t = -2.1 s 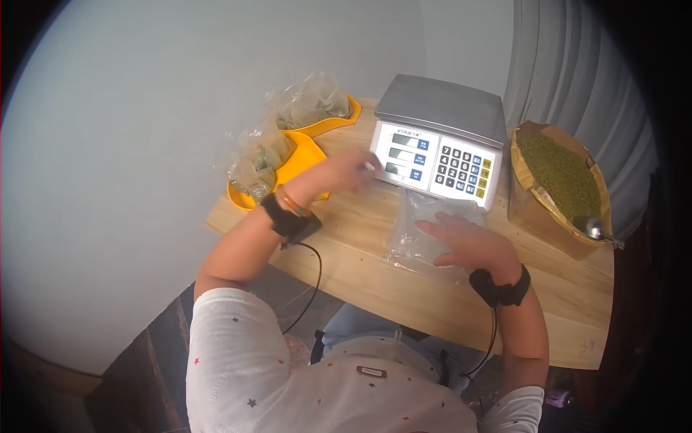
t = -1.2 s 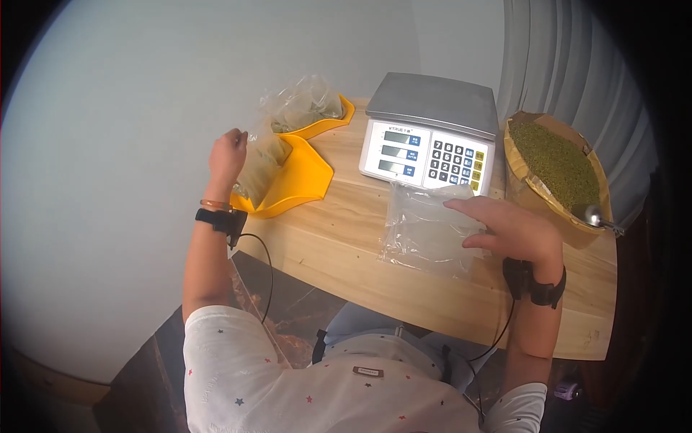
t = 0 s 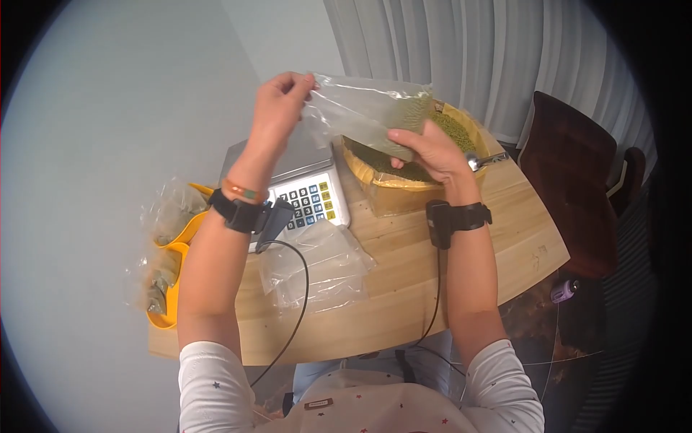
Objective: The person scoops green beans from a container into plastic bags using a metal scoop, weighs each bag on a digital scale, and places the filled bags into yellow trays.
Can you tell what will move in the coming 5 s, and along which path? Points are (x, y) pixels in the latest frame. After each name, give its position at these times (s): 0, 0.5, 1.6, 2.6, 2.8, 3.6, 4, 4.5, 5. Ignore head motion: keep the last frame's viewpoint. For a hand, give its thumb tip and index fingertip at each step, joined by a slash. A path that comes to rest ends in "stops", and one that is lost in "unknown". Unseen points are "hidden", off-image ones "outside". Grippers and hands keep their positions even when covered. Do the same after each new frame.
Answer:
clear plastic bag of green beans: (373, 114) (417, 114) (422, 113) (397, 121) (338, 158) (313, 266) (320, 270) stops
clear plastic bag of green beans: hidden hidden hidden hidden hidden (152, 276) (158, 268) (158, 266) (172, 221)
left hand: (311, 75)/(317, 89) (375, 106)/(379, 116) (389, 124)/(393, 133) (357, 136)/(334, 104) (297, 179)/(305, 150) (264, 279)/(270, 260) (153, 231)/(148, 230) (144, 235)/(150, 243) (145, 174)/(163, 186)
right hand: (386, 133)/(383, 126) (435, 119)/(439, 110) (447, 98)/(451, 88) (455, 134)/(434, 96) (397, 159)/(365, 137) (314, 303)/(288, 272) (314, 301)/(279, 265) (331, 280)/(294, 250) (298, 255)/(289, 228)

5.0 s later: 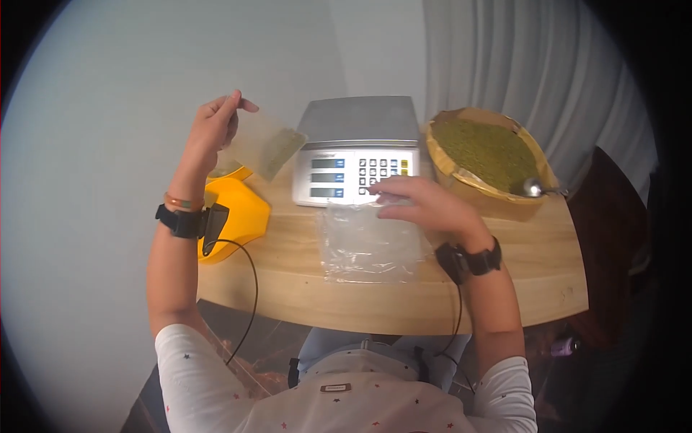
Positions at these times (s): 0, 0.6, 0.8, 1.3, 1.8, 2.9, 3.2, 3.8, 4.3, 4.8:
clear plastic bag of green beans: (268, 143) (488, 102) (517, 115) (528, 148) (520, 142) (473, 128) (398, 187) (367, 241) (374, 245) (374, 245)
left hand: (239, 92)/(253, 110) (448, 32)/(459, 53) (477, 66)/(478, 81) (499, 129)/(499, 141) (492, 134)/(493, 146) (444, 119)/(454, 102) (360, 175)/(374, 174) (335, 227)/(344, 213) (171, 185)/(162, 184) (172, 196)/(167, 201)
right hand: (380, 217)/(374, 190) (476, 138)/(475, 119) (531, 137)/(531, 132) (552, 152)/(556, 147) (556, 135)/(551, 131) (525, 158)/(521, 137) (458, 180)/(459, 150) (385, 279)/(365, 247) (398, 281)/(370, 233) (402, 281)/(371, 236)

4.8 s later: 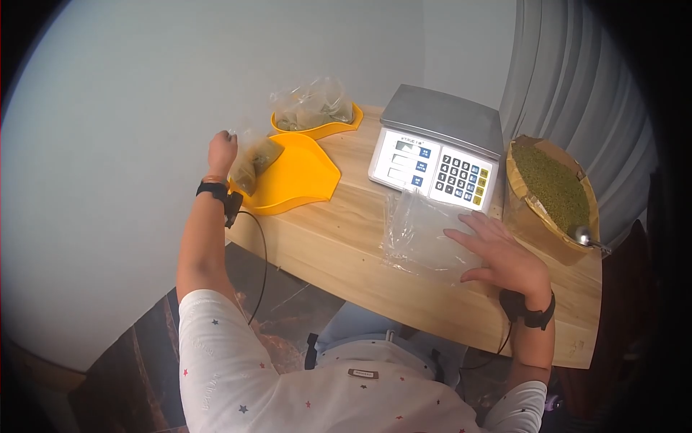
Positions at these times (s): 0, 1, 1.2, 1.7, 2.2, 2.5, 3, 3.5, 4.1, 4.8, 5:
clear plastic bag of green beans: (244, 168) (531, 120) (569, 129) (582, 166) (581, 178) (582, 181) (584, 186) (527, 162) (423, 236) stops
left hand: (237, 137)/(229, 141) (544, 54)/(538, 68) (571, 67)/(568, 80) (571, 132)/(570, 139) (564, 167)/(566, 174) (561, 168)/(562, 175) (565, 156)/(568, 166) (519, 134)/(527, 141) (403, 222)/(408, 221) (241, 115)/(237, 111) (248, 123)/(242, 121)
right hand: (464, 285)/(450, 233) (521, 160)/(503, 139) (568, 156)/(556, 140) (593, 186)/(599, 180) (607, 186)/(615, 175) (622, 186)/(623, 178) (619, 206)/(624, 186) (578, 203)/(573, 187) (431, 274)/(417, 226) (458, 266)/(445, 211) (470, 257)/(457, 202)

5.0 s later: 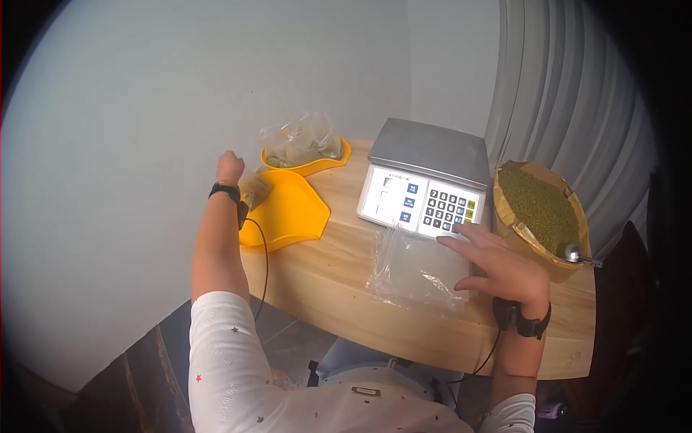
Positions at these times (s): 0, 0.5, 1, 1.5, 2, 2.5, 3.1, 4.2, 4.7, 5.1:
clear plastic bag of green beans: (253, 186) (259, 180) (349, 147) (530, 165) (565, 187) (551, 190) (565, 198) (429, 256) (414, 272) (409, 277)
left hand: (239, 159)/(233, 158) (248, 142)/(247, 150) (325, 91)/(330, 106) (530, 89)/(531, 110) (547, 149)/(544, 159) (532, 172)/(530, 180) (539, 186)/(539, 193) (409, 225)/(418, 227) (392, 245)/(397, 248) (344, 134)/(337, 129)
right hand: (457, 291)/(443, 240) (456, 287)/(445, 252) (445, 276)/(440, 238) (520, 208)/(518, 182) (582, 205)/(586, 196) (580, 206)/(586, 191) (608, 206)/(604, 201) (486, 275)/(482, 261) (417, 320)/(404, 282) (421, 321)/(407, 278)

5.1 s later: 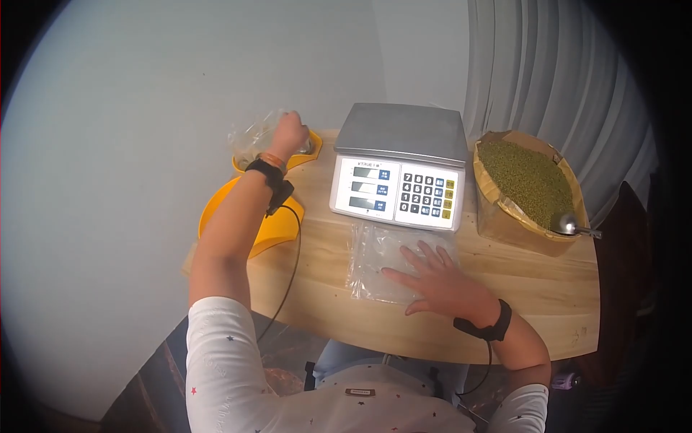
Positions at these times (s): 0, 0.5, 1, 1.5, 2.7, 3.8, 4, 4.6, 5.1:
clear plastic bag of green beans: (301, 141) (298, 138) (303, 111) (397, 110) (546, 174) (556, 165) (556, 166) (558, 164) (429, 207)
left hand: (308, 127)/(301, 123) (297, 120)/(293, 128) (286, 79)/(291, 85) (385, 40)/(388, 56) (519, 157)/(520, 167) (522, 165)/(526, 175) (520, 164)/(524, 173) (527, 145)/(527, 134) (388, 204)/(404, 205)

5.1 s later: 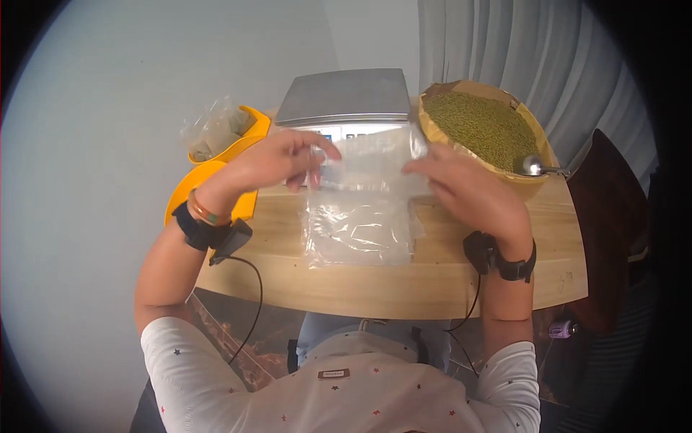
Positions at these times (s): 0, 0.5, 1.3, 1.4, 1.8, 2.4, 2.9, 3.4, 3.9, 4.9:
clear plastic bag of green beans: (371, 162) (365, 229) stops
clear plastic bag of green beans: hidden hidden (226, 123) (226, 123) (223, 123) (263, 88) (463, 84) (521, 96) (531, 110) (526, 106)
left hand: (320, 163)/(338, 161) (322, 217)/(334, 209) (217, 122)/(211, 119) (222, 124)/(217, 125) (203, 109)/(206, 114) (237, 43)/(244, 53) outside/(458, 21) (486, 40)/(493, 59) (494, 88)/(501, 99) (492, 105)/(499, 117)
right hand: (438, 180)/(419, 163) (349, 272)/(336, 219) (345, 269)/(338, 219) (345, 267)/(337, 215) (389, 230)/(366, 174) (414, 203)/(400, 165) (429, 140)/(420, 104) (536, 109)/(533, 112) (549, 121)/(552, 116) (571, 117)/(568, 104)

